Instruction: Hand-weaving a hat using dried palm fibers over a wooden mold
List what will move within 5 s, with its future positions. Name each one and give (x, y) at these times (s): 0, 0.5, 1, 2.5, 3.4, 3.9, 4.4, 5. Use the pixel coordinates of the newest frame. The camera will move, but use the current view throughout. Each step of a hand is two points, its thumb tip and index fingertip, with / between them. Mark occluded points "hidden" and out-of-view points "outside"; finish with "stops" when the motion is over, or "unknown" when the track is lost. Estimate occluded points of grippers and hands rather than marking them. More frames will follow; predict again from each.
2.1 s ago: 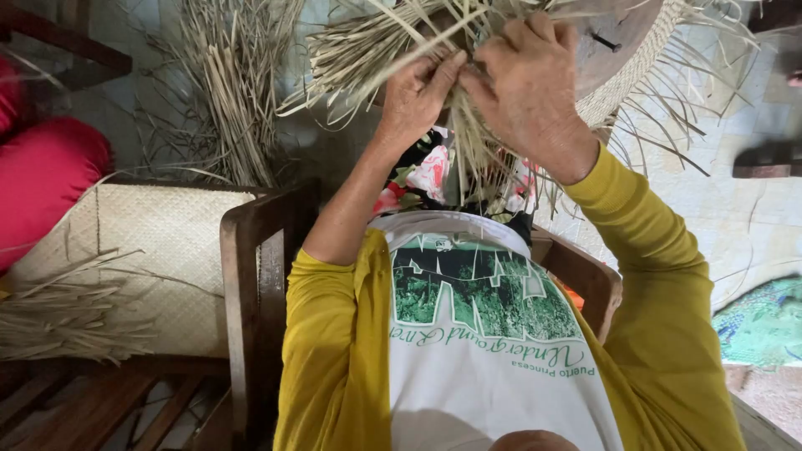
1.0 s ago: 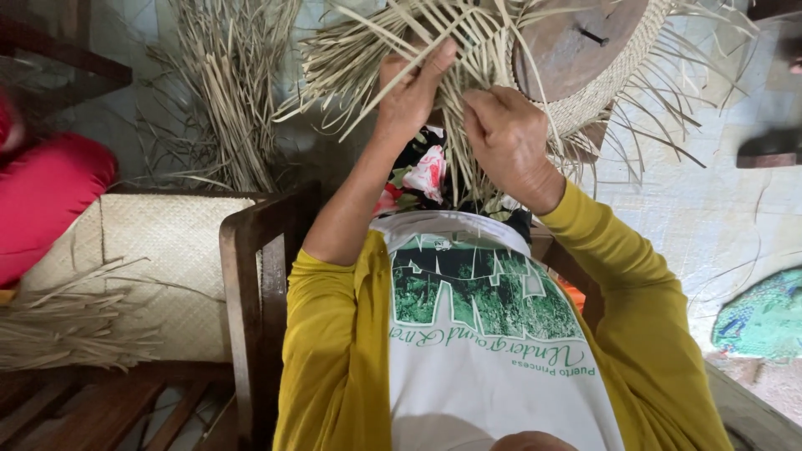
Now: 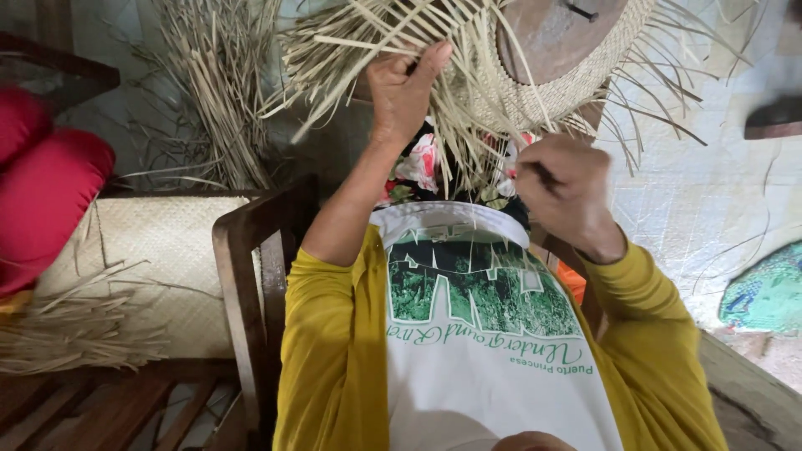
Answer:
partly woven palm hat: (491, 69) (487, 70) (487, 70) (504, 33) (496, 28) (503, 20) (507, 15) (511, 17)
single dried palm strip: (504, 160) (559, 192) (467, 95) (521, 2) hidden hidden hidden hidden
left hand: (442, 57)/(407, 92) (362, 90)/(364, 120) (398, 138)/(410, 138) (471, 72)/(465, 48) (441, 62)/(451, 44) (400, 65)/(470, 50) (482, 52)/(460, 32) (499, 27)/(471, 21)
right hand: (525, 163)/(517, 174) (640, 269)/(611, 274) (534, 33)/(537, 36) outside/(577, 25) outside outside outside (502, 62)/(507, 61)

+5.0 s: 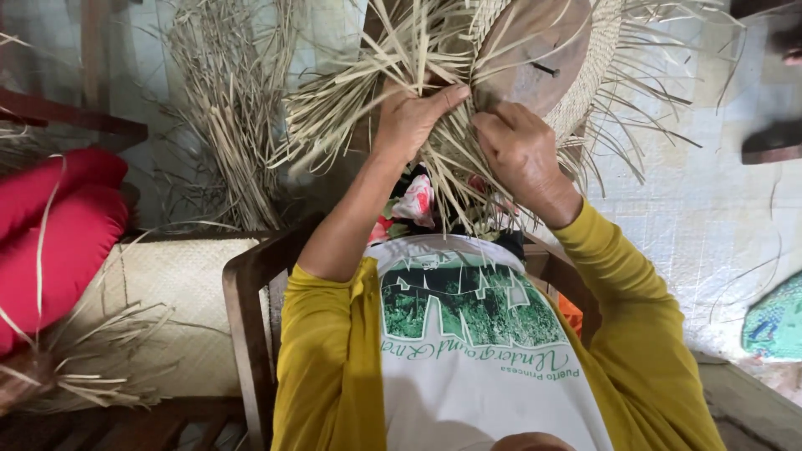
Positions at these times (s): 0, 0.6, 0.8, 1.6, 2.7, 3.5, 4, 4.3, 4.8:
partly woven palm hat: (479, 81) (479, 79) (482, 83) (479, 100) (470, 111) (458, 124) (464, 131) (463, 131) (452, 130)
left hand: (466, 93)/(444, 86) (439, 95)/(450, 82) (459, 91)/(455, 78) (436, 106)/(414, 94) (414, 146)/(416, 148) (410, 141)/(415, 135) (389, 126)/(402, 124) (388, 149)/(399, 147) (414, 137)/(420, 133)
right hand: (474, 120)/(478, 119) (468, 102)/(463, 87) (463, 108)/(467, 107) (399, 174)/(392, 171) (440, 147)/(437, 160) (385, 147)/(405, 139) unknown

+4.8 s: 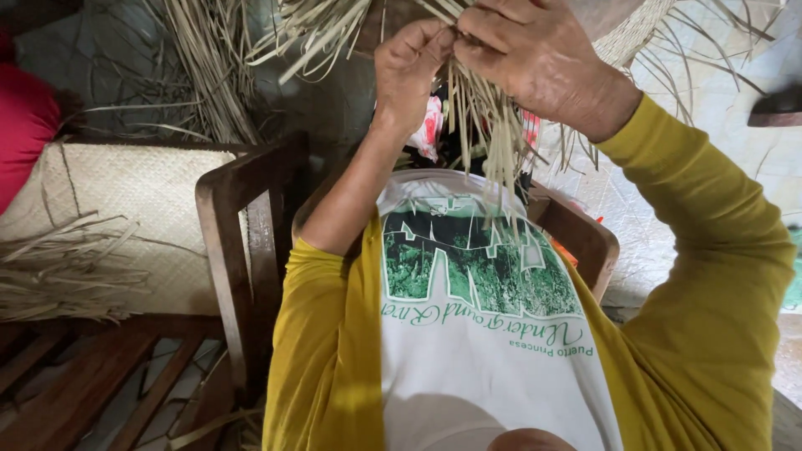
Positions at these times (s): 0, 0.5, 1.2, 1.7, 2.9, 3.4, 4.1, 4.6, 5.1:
partly woven palm hat: (501, 35) (506, 35) (508, 24) (512, 31) (510, 30) (514, 33) (515, 27) (517, 20) (516, 21)
left hand: (448, 40)/(454, 35) (439, 44)/(452, 49) (454, 24)/(457, 30) (454, 34)/(460, 26) (469, 33)/(464, 21) (466, 26)/(455, 49) (463, 24)/(432, 61) (467, 21)/(472, 21) (471, 15)/(467, 16)
right hand: (455, 37)/(468, 45) (452, 8)/(450, 26) (454, 31)/(465, 27) outside outside outside outside (474, 12)/(491, 19) outside

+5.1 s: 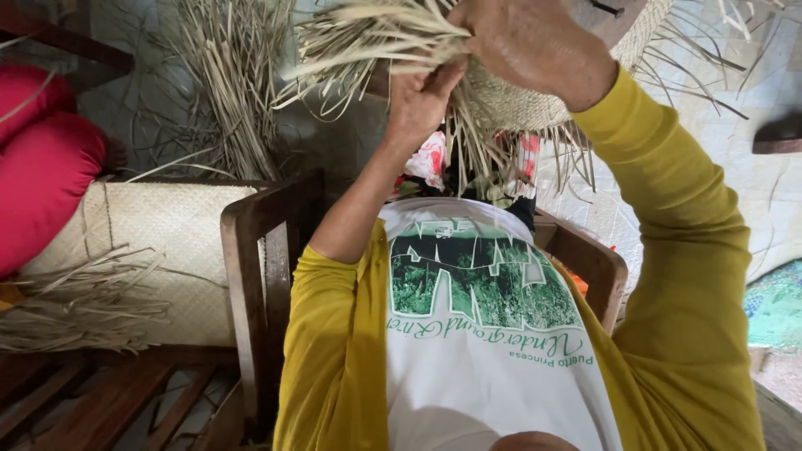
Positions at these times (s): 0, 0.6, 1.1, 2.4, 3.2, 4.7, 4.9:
left hand: (465, 62)/(461, 63) (470, 58)/(471, 56) (463, 61)/(465, 71) (472, 49)/(468, 16) (483, 46)/(483, 31) (485, 56)/(481, 24) (483, 43)/(487, 28)
right hand: (458, 21)/(469, 36) (456, 43)/(470, 42) (477, 33)/(476, 57) (478, 14)/(498, 16) (476, 30)/(499, 38) (464, 8)/(463, 3) (459, 1)/outside

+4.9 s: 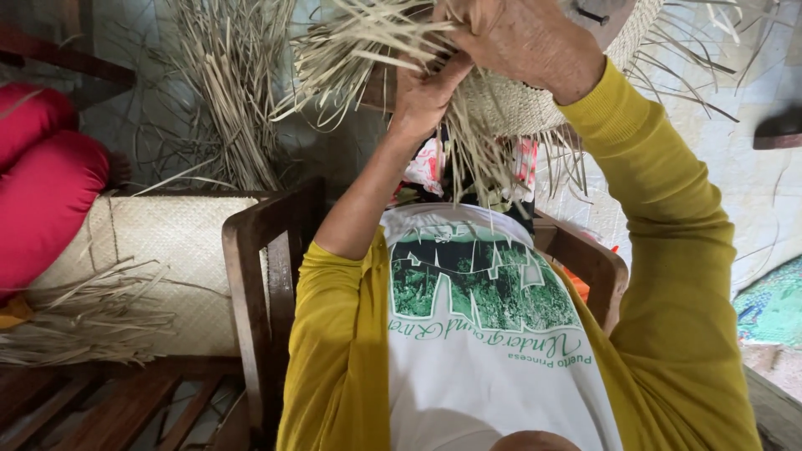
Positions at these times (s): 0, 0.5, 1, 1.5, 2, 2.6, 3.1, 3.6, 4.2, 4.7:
left hand: (474, 50)/(478, 36) (475, 62)/(469, 36) (469, 53)/(472, 61) (470, 53)/(468, 47) (476, 56)/(477, 55) (476, 51)/(472, 41) (468, 52)/(461, 43) (480, 45)/(479, 39) (483, 39)/(478, 38) (488, 37)/(486, 42)
right hand: (450, 10)/(440, 1) (504, 6)/(524, 42) (527, 11)/(531, 5) (472, 42)/(478, 47) (510, 8)/(506, 35) (462, 32)/(479, 27) (471, 38)/(485, 53) (465, 5)/(477, 8) (487, 45)/(497, 55) (479, 13)/(497, 21)

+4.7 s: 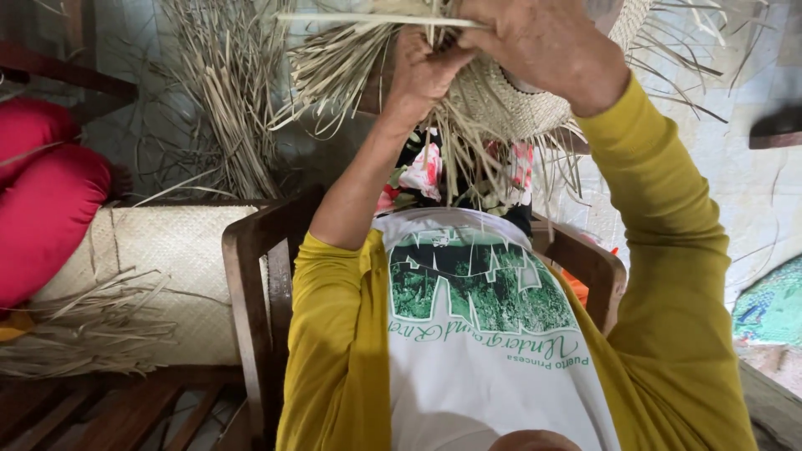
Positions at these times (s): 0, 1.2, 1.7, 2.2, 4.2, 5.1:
left hand: (477, 44)/(475, 49) (479, 44)/(475, 50) (479, 40)/(471, 19) (477, 45)/(474, 28) (483, 37)/(475, 39) (491, 32)/(482, 12)
right hand: (466, 21)/(485, 29) (480, 9)/(485, 33) unknown

